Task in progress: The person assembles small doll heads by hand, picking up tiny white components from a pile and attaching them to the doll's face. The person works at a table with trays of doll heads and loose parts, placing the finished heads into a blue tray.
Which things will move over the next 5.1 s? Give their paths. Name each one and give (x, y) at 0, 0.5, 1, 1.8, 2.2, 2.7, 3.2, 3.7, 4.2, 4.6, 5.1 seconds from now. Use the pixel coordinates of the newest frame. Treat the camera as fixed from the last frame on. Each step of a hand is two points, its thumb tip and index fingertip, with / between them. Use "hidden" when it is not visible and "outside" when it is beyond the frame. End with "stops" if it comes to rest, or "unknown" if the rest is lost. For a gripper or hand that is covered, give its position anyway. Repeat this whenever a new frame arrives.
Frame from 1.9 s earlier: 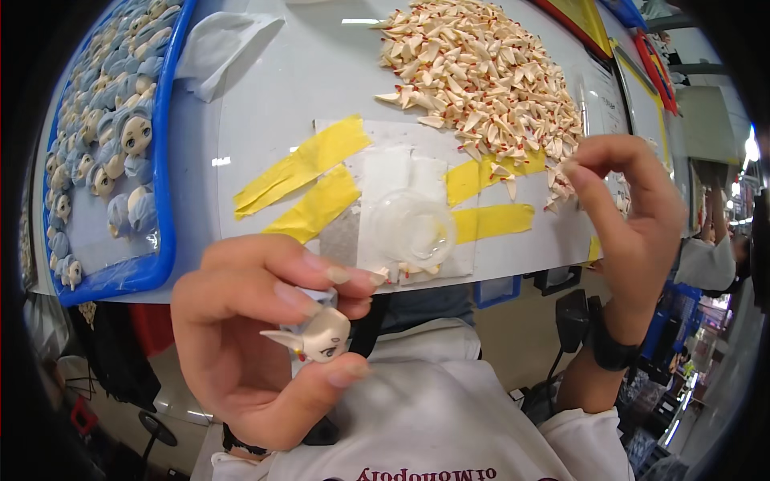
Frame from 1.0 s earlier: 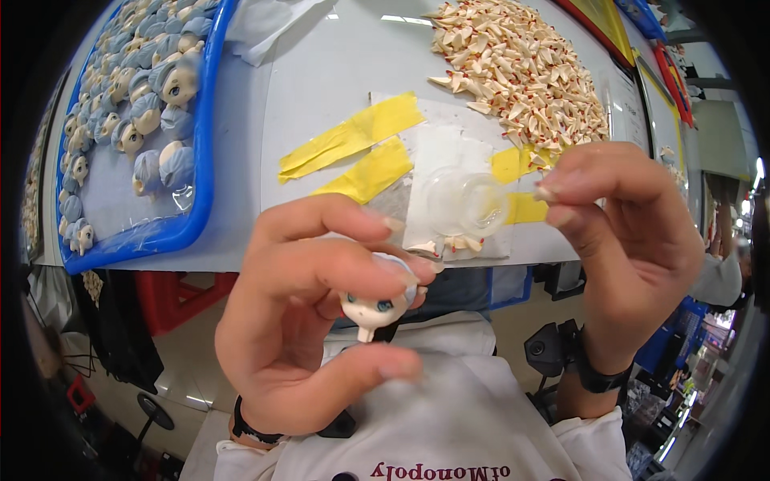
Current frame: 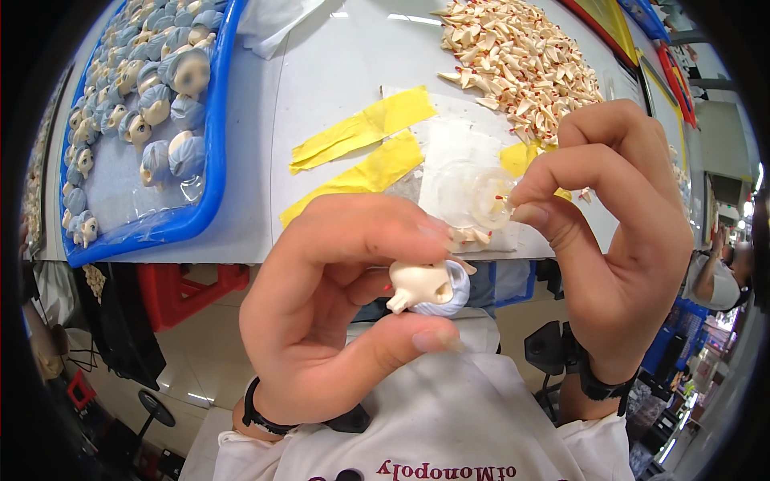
blue-haired doll head: (430, 286) (452, 298) (454, 316) (686, 209) hidden hidden hidden hidden hidden hidden hidden
blue-haired doll head: (156, 162) (156, 162) (156, 162) (156, 162) (155, 139) (111, 162) (415, 283) (428, 302) (393, 276) (373, 276) (398, 284)
pointed cream doll ear: (504, 202) (515, 289) (476, 310) hidden hidden hidden hidden hidden hidden hidden hidden
pointed cream doll ear: hidden hidden hidden hidden hidden hidden (643, 172) (670, 203) (617, 208) (510, 204) (494, 207)
left hand: (474, 347)/(407, 225) (490, 401)/(419, 243) (468, 389)/(424, 272) (103, 217)/(112, 157) (126, 188)/(127, 149) (93, 200)/(91, 157) (283, 322)/(227, 223) (396, 354)/(351, 232) (416, 334)/(363, 231) (388, 364)/(349, 222) (431, 374)/(373, 217)
right hand: (529, 210)/(551, 191) (528, 291)/(548, 256) (478, 328)/(502, 295) (683, 215)/(683, 193) (679, 225)/(682, 210) (646, 182)/(648, 175) (653, 179)/(649, 168) (680, 209)/(683, 194) (621, 210)/(633, 196) (519, 202)/(533, 179) (522, 193)/(531, 173)

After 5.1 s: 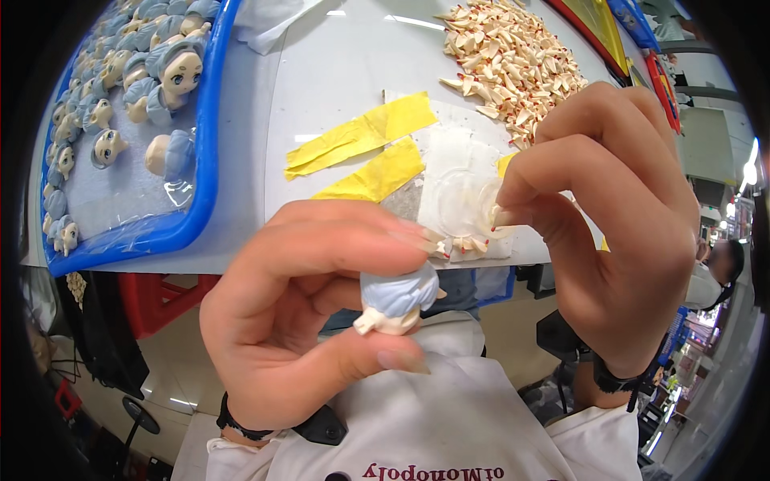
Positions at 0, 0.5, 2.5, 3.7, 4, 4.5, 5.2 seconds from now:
blue-haired doll head: (398, 295) (465, 320) (416, 341) (421, 318) (417, 315) (413, 309) (413, 295)
pointed cream doll ear: (496, 218) (497, 337) (416, 370) hidden hidden hidden hidden
pointed cream doll ear: hidden hidden (581, 175) (515, 216) (520, 213) (520, 211) (518, 202)
left hand: (446, 387)/(377, 229) (478, 389)/(458, 297) (437, 389)/(415, 352) (432, 369)/(422, 301) (429, 365)/(414, 294) (421, 358)/(408, 284) (453, 362)/(398, 259)
right hand: (522, 204)/(535, 186) (489, 323)/(539, 323) (586, 192)/(604, 174) (558, 220)/(551, 197) (561, 219)/(562, 204) (548, 211)/(561, 205) (539, 202)/(555, 196)

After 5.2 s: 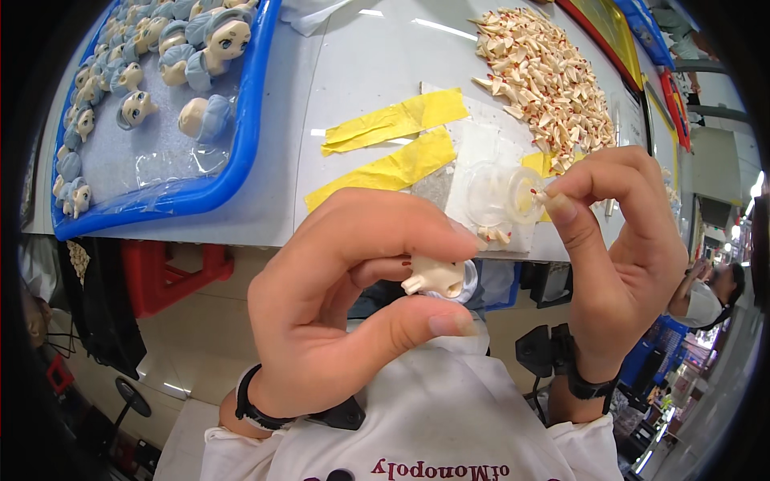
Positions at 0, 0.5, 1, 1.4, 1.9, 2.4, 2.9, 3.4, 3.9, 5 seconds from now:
blue-haired doll head: (442, 275) (463, 269) (480, 294) (470, 307) (633, 253) (663, 240) hidden hidden hidden hidden
blue-haired doll head: (136, 108) (136, 108) (136, 108) (136, 108) (136, 108) (136, 108) (187, 92) (122, 102) (390, 273) (389, 282)
pointed cream doll ear: (540, 196) (555, 186) (521, 291) (492, 308) hidden hidden hidden hidden hidden hidden
pointed cream doll ear: hidden hidden hidden hidden hidden hidden hidden hidden (659, 232) (610, 176)
left hand: (480, 340)/(433, 237) (509, 334)/(441, 206) (503, 398)/(466, 248) (495, 396)/(454, 266) (523, 342)/(560, 298) (118, 136)/(131, 79) (148, 148)/(160, 89) (109, 176)/(112, 122) (402, 339)/(362, 231) (420, 339)/(390, 215)
right hand: (560, 198)/(575, 193) (577, 191)/(595, 184) (539, 295)/(554, 270) (502, 311)/(527, 303) (499, 366)/(552, 260) (660, 243)/(666, 228) (636, 225)/(640, 221) (653, 217)/(654, 207) (660, 240)/(667, 219) (609, 178)/(629, 162)

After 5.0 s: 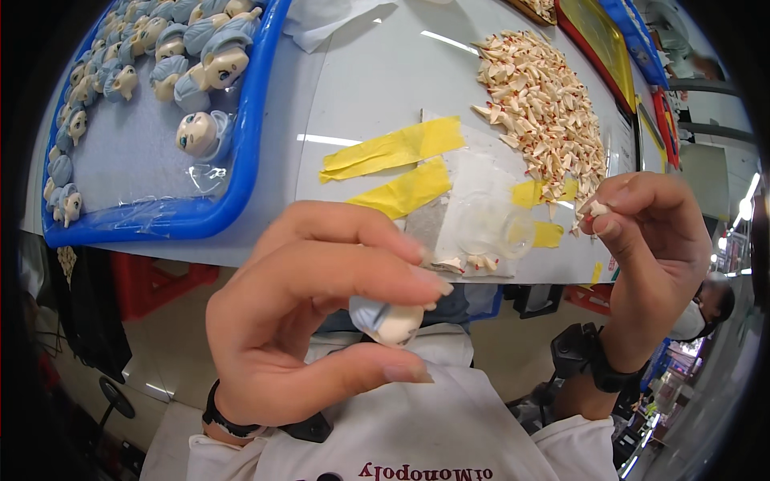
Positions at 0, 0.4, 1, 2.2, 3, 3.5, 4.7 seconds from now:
blue-haired doll head: (386, 315) (367, 291) (267, 300) hidden (74, 117) (84, 114) (86, 116)
pointed cream doll ear: (598, 209) (627, 204) hidden hidden hidden hidden hidden
translucent squeeze bottle: outside outside outside outside (608, 242) (617, 220) (634, 236)
left hand: (414, 366)/(388, 251) (401, 344)/(373, 243) (273, 378)/(198, 253) (100, 138)/(84, 91) (83, 125)/(85, 79) (89, 126)/(91, 79) (88, 129)/(90, 80)
right hand: (597, 210)/(618, 196) (639, 204)/(641, 195) (634, 234)/(635, 228) outside (598, 274)/(606, 210) (626, 242)/(600, 179) (654, 252)/(627, 194)

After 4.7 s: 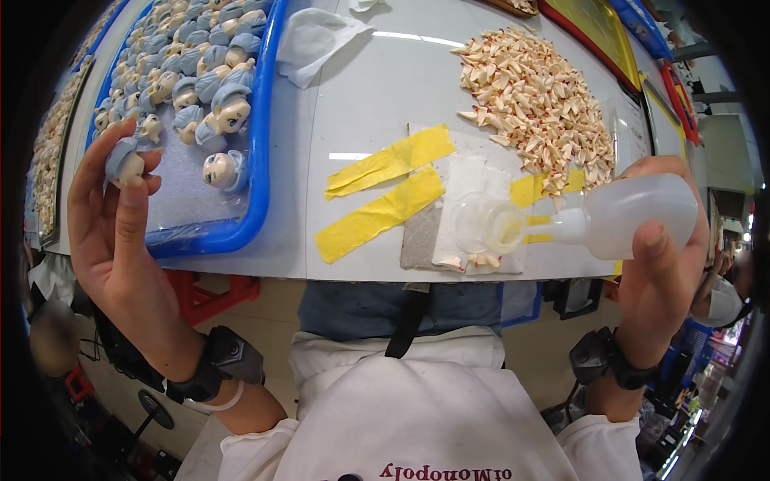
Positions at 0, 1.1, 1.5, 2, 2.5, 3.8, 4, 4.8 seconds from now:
blue-haired doll head: (125, 162) (138, 174) (128, 176) (123, 176) (367, 306) (455, 308) (471, 319) (386, 289)
pointed cream doll ear: hidden hidden hidden (645, 220) (652, 254) (534, 236) (529, 345) hidden
translucent squeeze bottle: (632, 218) outside stops
left hand: (127, 169)/(119, 129) (143, 189)/(130, 144) (131, 185)/(119, 147) (122, 189)/(112, 144) (388, 352)/(354, 286) (459, 384)/(453, 278) (480, 393)/(468, 286) (452, 362)/(376, 239)
right hand: (650, 231)/(628, 176) (536, 23)/outside (661, 236)/(662, 220) (651, 231)/(655, 224) (657, 258)/(663, 240) (551, 241)/(566, 219) (541, 322)/(576, 304) (633, 207)/(641, 184)

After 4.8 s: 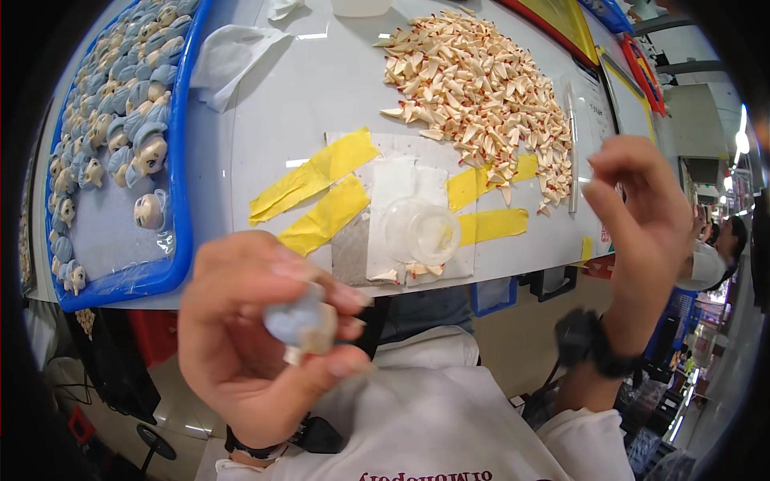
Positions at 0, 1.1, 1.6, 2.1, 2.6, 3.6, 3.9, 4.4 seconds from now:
blue-haired doll head: (301, 321) (327, 322) (347, 322) (358, 346) (360, 341) (422, 356) (422, 365) (426, 375)
pointed cream doll ear: hidden (572, 143) (501, 225) (456, 231) (447, 327) (443, 360) (438, 376) (442, 393)
left hand: (385, 389)/(285, 270) (385, 398)/(306, 267) (399, 398)/(341, 346) (379, 413)/(345, 321) (404, 421)/(333, 278) (434, 377)/(404, 324) (408, 355)/(415, 354) (434, 384)/(420, 383)
right hand: (595, 190)/(602, 164) (584, 149)/(585, 138) (517, 231)/(533, 214) (497, 240)/(501, 228) (464, 318)/(491, 298) (477, 332)/(465, 343) (462, 352)/(462, 365) (469, 380)/(464, 379)

